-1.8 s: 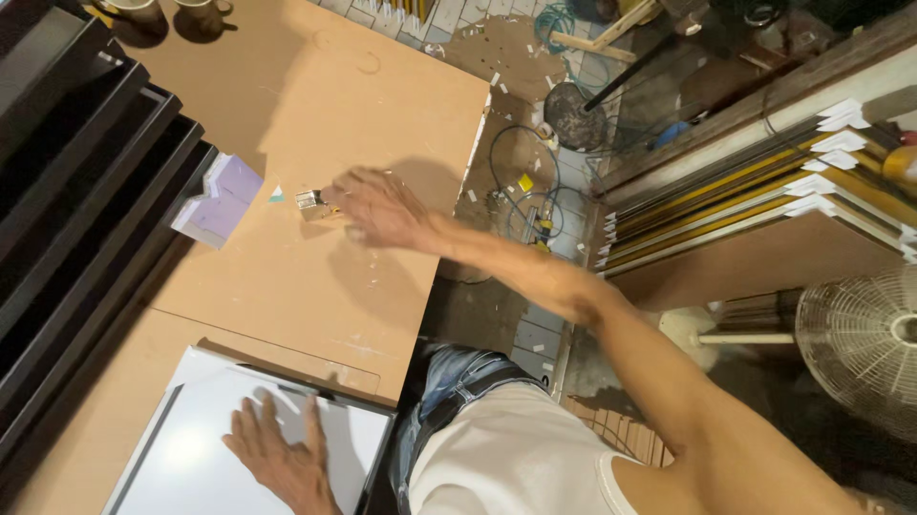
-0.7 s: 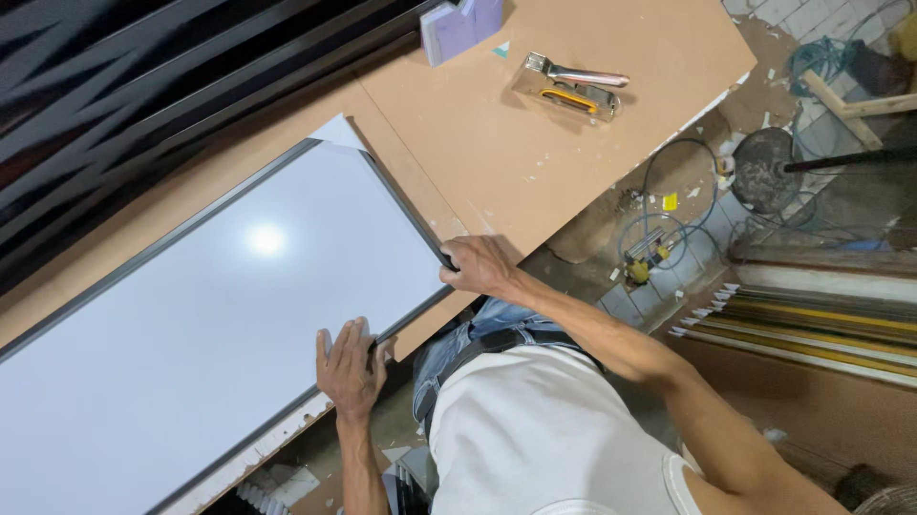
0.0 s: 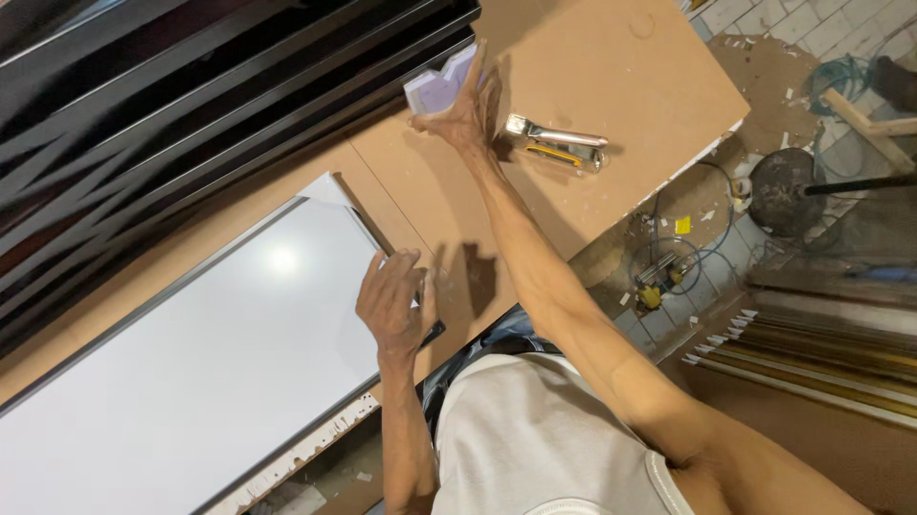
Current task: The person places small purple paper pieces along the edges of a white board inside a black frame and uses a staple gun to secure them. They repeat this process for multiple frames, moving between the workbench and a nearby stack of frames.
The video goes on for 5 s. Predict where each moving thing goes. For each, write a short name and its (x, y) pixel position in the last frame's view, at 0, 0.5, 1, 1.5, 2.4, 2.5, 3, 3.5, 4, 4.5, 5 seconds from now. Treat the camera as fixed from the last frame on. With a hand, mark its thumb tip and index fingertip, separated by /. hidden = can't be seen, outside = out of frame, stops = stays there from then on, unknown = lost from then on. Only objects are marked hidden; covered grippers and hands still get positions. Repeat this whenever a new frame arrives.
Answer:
notched purple paper piece: hidden hidden (456, 121) (447, 118) (435, 255) (427, 269) (500, 268) (484, 285) (503, 271) (480, 285) (465, 310)
stack of purple paper pieces: (440, 86) (455, 92) (453, 98) (450, 95) (453, 99) (453, 99) (453, 99) (453, 99) (453, 99) hidden hidden
left hand: (428, 269)/(423, 271) (424, 272)/(419, 268) (438, 232)/(430, 223) (425, 121)/(425, 121) (390, 251)/(387, 241) (405, 264)/(408, 253) (423, 341)/(419, 308) (415, 338)/(422, 311) (422, 334)/(424, 302) (486, 325)/(479, 310) (478, 355)/(465, 337)
right hand: (415, 119)/(494, 31) (431, 119)/(503, 43) (434, 142)/(502, 67) (421, 136)/(499, 67) (464, 231)/(448, 227) (458, 276)/(448, 263) (510, 266)/(510, 258) (496, 286)/(496, 271) (511, 266)/(495, 231) (489, 257)/(476, 254) (474, 287)/(459, 272)

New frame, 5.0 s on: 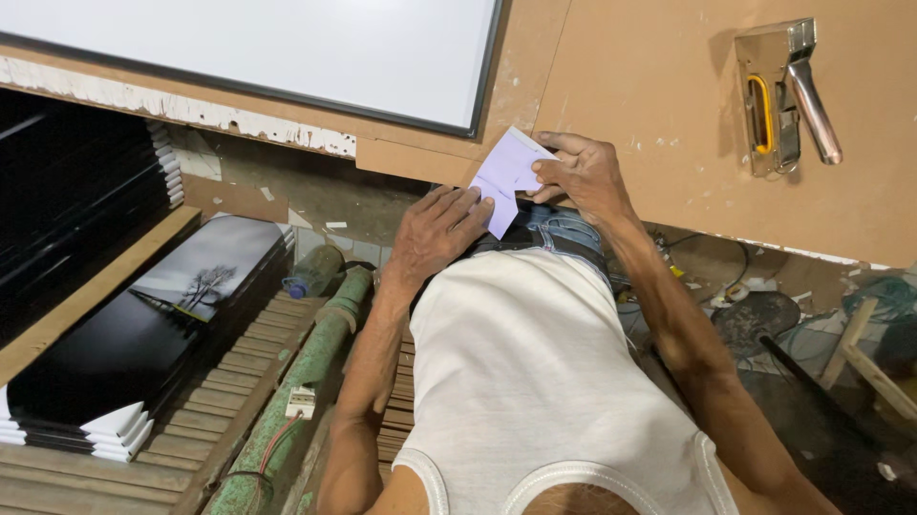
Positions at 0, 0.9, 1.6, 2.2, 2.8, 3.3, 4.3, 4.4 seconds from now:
notched purple paper piece: (507, 177) (482, 151) (472, 136) (489, 144) (529, 144) (529, 148) (487, 130) (484, 135)
left hand: (479, 229)/(486, 202) (447, 182)/(450, 157) (434, 156)/(435, 136) (490, 208)/(489, 201) (541, 205)/(527, 162) (528, 209)/(525, 145) (451, 151)/(450, 139) (450, 160)/(447, 150)
right hand: (536, 166)/(535, 136) (519, 148)/(522, 129) (502, 123)/(513, 106) (550, 149)/(551, 136) (535, 177)/(535, 161) (534, 177)/(534, 159) unknown

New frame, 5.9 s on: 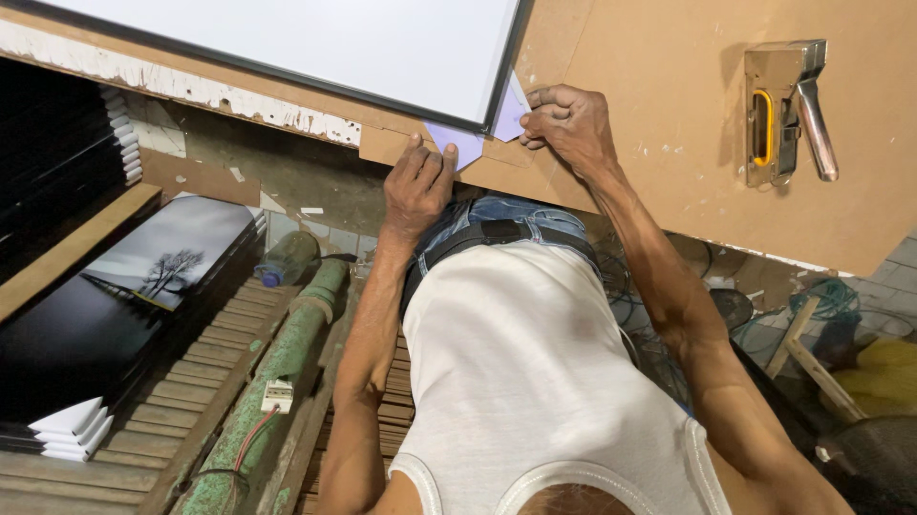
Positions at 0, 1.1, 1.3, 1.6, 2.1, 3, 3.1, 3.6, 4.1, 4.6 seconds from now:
white board in black frame: (287, 43) (287, 43) (287, 43) (287, 43) (287, 43) (287, 43) (287, 43) (287, 43) (287, 43) outside
left hand: (449, 159)/(451, 145) (448, 155)/(452, 140) (448, 156)/(452, 140) (448, 157)/(452, 141) (459, 160)/(463, 143) (463, 153)/(467, 140) (464, 153)/(468, 139) (483, 128)/(475, 125) (481, 135)/(478, 116) (464, 157)/(522, 121)
right hand: (525, 119)/(527, 102) (525, 115)/(525, 101) (525, 115)/(525, 102) (525, 118)/(525, 102) (520, 133)/(520, 104) (495, 120)/(507, 99) (494, 119)/(509, 101) (493, 121)/(511, 107) (493, 133)/(499, 125) (500, 147)/(511, 139)

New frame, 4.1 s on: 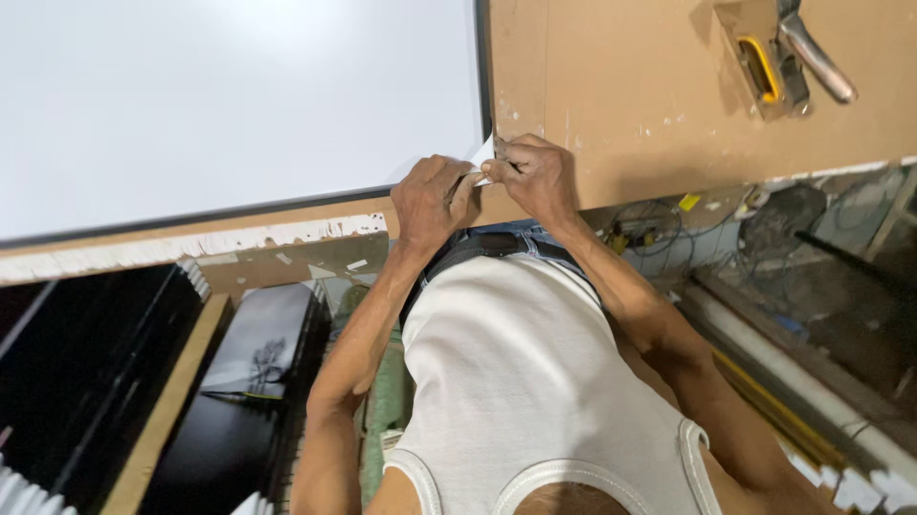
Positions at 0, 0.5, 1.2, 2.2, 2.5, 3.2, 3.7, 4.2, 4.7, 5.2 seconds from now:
metal staple gun with yellow grip: (774, 57) (774, 57) (774, 57) (775, 82) (663, 159) (538, 210) (568, 187) (610, 129) (542, 209) (536, 201)
white board in black frame: (236, 103) (197, 81) (213, 101) (256, 119) (254, 123) (254, 123) (254, 123) (235, 114) (252, 124) (264, 133)
notched purple paper piece: (481, 162) (483, 178) (480, 187) (485, 184) (488, 183) (499, 187) (505, 180) (491, 175) (494, 181) (500, 182)
left hand: (478, 175)/(470, 161) (470, 196)/(511, 147) (476, 206)/(495, 171) (476, 203)/(503, 165) (487, 205)/(504, 165) (496, 205)/(512, 167) (496, 200)/(522, 158) (497, 193)/(510, 152) (494, 197)/(515, 158) (500, 195)/(519, 155)
right hand: (488, 165)/(492, 155) (499, 175)/(507, 163) (497, 181)/(508, 178) (757, 119)/(790, 102) (679, 207)/(689, 173) (558, 243)/(559, 214) (576, 215)/(596, 205) (617, 183)/(624, 161) (570, 251)/(554, 198) (553, 214)/(544, 193)

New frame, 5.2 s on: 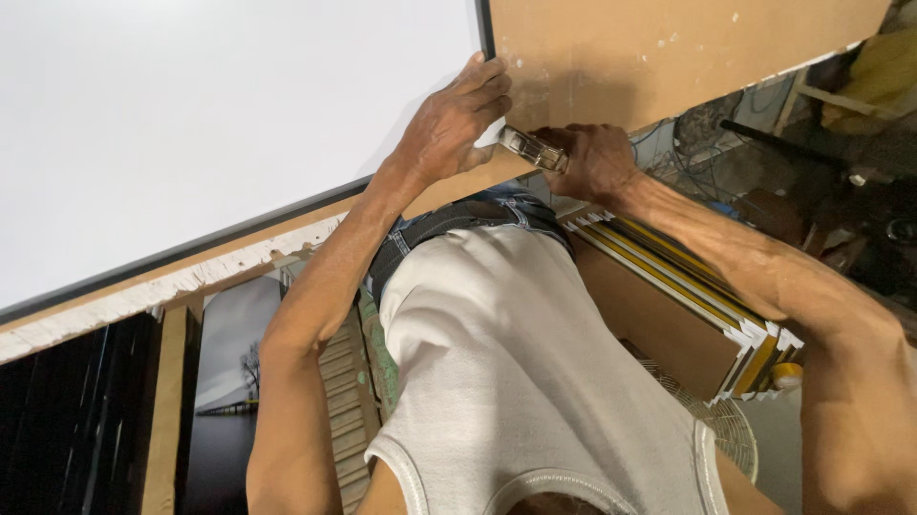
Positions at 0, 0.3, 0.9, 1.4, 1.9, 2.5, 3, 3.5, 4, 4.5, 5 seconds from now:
metal staple gun with yellow grip: (533, 149) (557, 124) outside outside stops
white board in black frame: (222, 129) (198, 120) outside outside outside outside outside outside outside outside outside
notched purple paper piece: (489, 134) (489, 129) (477, 133) (470, 125) (470, 115) (446, 104) (444, 113) (444, 118) (452, 129) (463, 131) (463, 129)
left hand: (490, 148)/(505, 101) (486, 146)/(503, 97) (484, 138)/(498, 114) (483, 135)/(492, 107) (472, 131)/(487, 104) (413, 148)/(416, 116) (422, 148)/(423, 124) (430, 150)/(431, 116) (465, 151)/(475, 107) (481, 150)/(484, 103) (478, 150)/(483, 107)
right hand: (547, 158)/(534, 138) (562, 152)/(577, 134) outside (479, 95)/(476, 79) (493, 88)/(470, 82) (453, 139)/(454, 99) (437, 152)/(444, 97) (456, 100)/(439, 91) (446, 107)/(453, 114) (453, 113)/(461, 121) (452, 115)/(455, 119)

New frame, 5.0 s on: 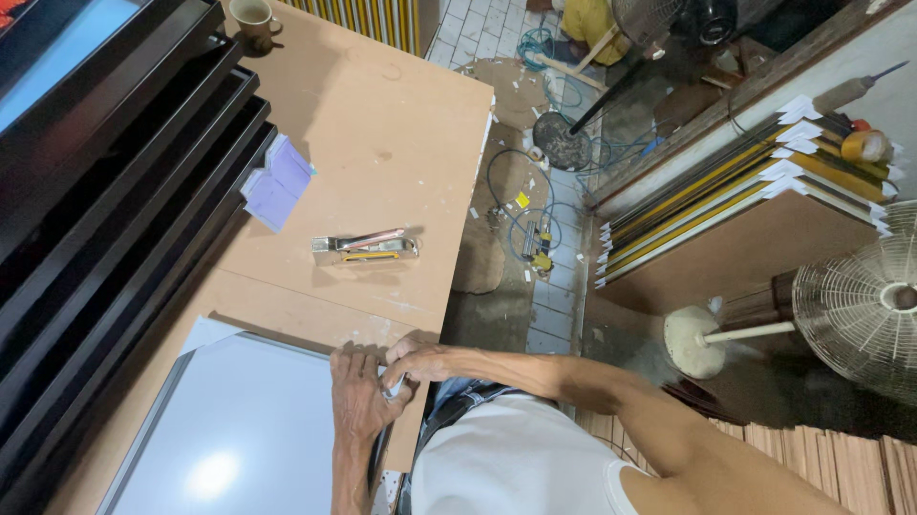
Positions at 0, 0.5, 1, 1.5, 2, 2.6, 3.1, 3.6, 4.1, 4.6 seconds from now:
notched purple paper piece: (393, 383) (386, 381) (383, 377) (382, 376) (382, 375) (381, 374) (380, 374) (382, 377) (379, 372) (373, 375)
left hand: (407, 384)/(381, 366) (405, 386)/(380, 372) (402, 386)/(378, 368) (402, 383)/(378, 366) (402, 384)/(379, 365) (400, 383)/(377, 366) (400, 382)/(376, 366) (399, 383)/(378, 367) (398, 379)/(375, 361) (396, 379)/(368, 351)
right hand: (383, 384)/(390, 381) (389, 389)/(402, 374) (385, 383)/(398, 382) (385, 381)/(394, 381) (385, 384)/(403, 378) (384, 380)/(398, 378) (385, 381)/(396, 381) (386, 385)/(392, 383) (379, 384)/(396, 370) (379, 367)/(392, 348)

